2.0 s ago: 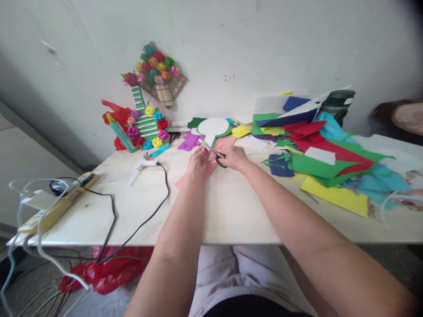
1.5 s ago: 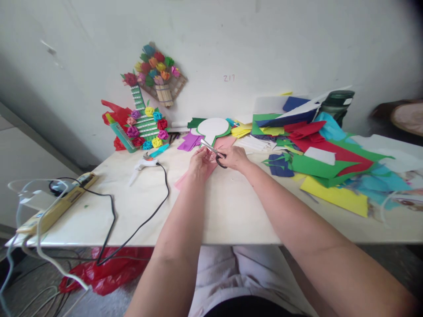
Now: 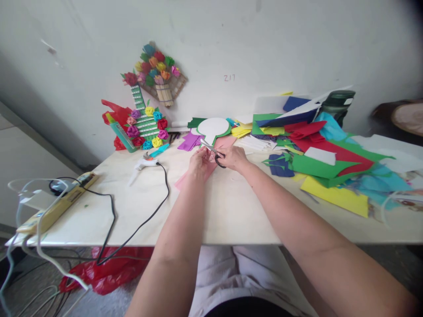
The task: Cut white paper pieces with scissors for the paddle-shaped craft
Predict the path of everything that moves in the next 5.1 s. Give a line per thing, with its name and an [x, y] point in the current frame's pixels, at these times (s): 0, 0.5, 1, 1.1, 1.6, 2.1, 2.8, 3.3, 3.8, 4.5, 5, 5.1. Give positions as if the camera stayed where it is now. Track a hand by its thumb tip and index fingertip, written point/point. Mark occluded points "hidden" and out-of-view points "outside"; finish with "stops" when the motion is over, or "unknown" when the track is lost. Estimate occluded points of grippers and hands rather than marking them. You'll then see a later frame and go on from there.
black-handled scissors: [213, 151] [214, 152] [213, 153] [213, 154] [214, 154] [214, 155] [214, 154] [214, 154] [214, 154] [212, 154] [219, 147] [221, 145]
left hand: [208, 149]/[207, 148] [208, 149]/[206, 148] [200, 148]/[201, 148] [198, 148]/[198, 147] [199, 148]/[198, 148] [201, 148]/[199, 148] [200, 148]/[198, 148] [201, 148]/[198, 148] [202, 148]/[200, 148] [201, 148]/[199, 147] [204, 147]/[201, 147] [205, 147]/[203, 147]
right hand: [218, 157]/[217, 155] [217, 157]/[218, 155] [216, 159]/[215, 155] [216, 160]/[214, 155] [218, 161]/[214, 155] [216, 162]/[216, 157] [216, 161]/[214, 153] [218, 160]/[214, 153] [217, 159]/[214, 153] [216, 160]/[213, 156] [214, 151]/[216, 154] [216, 146]/[217, 152]

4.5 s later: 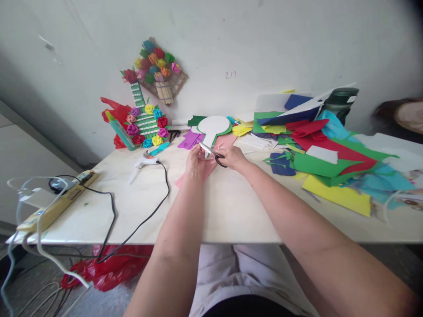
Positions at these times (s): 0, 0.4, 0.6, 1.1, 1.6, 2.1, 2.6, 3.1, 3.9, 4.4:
black-handled scissors: [213, 152] [220, 146] [222, 143] [223, 140] [221, 143] [219, 155] [218, 156] [218, 157] [217, 159] [213, 158]
left hand: [201, 146]/[200, 145] [204, 145]/[202, 145] [205, 145]/[204, 145] [208, 144]/[207, 144] [208, 144]/[207, 147] [199, 144]/[200, 145] [198, 144]/[199, 145] [196, 143]/[199, 145] [195, 146]/[197, 145] [192, 148]/[194, 141]
right hand: [216, 158]/[214, 154] [215, 149]/[216, 152] [217, 144]/[218, 150] [215, 147]/[218, 144] [215, 149]/[217, 148] [216, 156]/[219, 161] [216, 158]/[223, 163] [214, 161]/[222, 164] [213, 164]/[221, 166] [212, 168]/[217, 165]

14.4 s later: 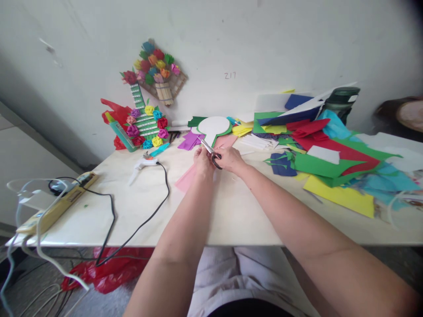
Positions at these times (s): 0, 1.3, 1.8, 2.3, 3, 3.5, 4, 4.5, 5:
black-handled scissors: [211, 152] [220, 147] stops
folded white paper strip: [205, 144] [203, 149] [212, 147] [211, 147] [215, 151] [215, 149] [214, 149] stops
left hand: [205, 142]/[206, 149] [211, 148]/[205, 143] [219, 152]/[215, 143] [213, 144]/[213, 148] [213, 144]/[212, 149] [214, 144]/[216, 146] [210, 143]/[213, 145] [210, 143]/[213, 144] [208, 143]/[210, 146]
right hand: [215, 158]/[214, 157] [218, 152]/[219, 152] [213, 152]/[215, 147] unknown

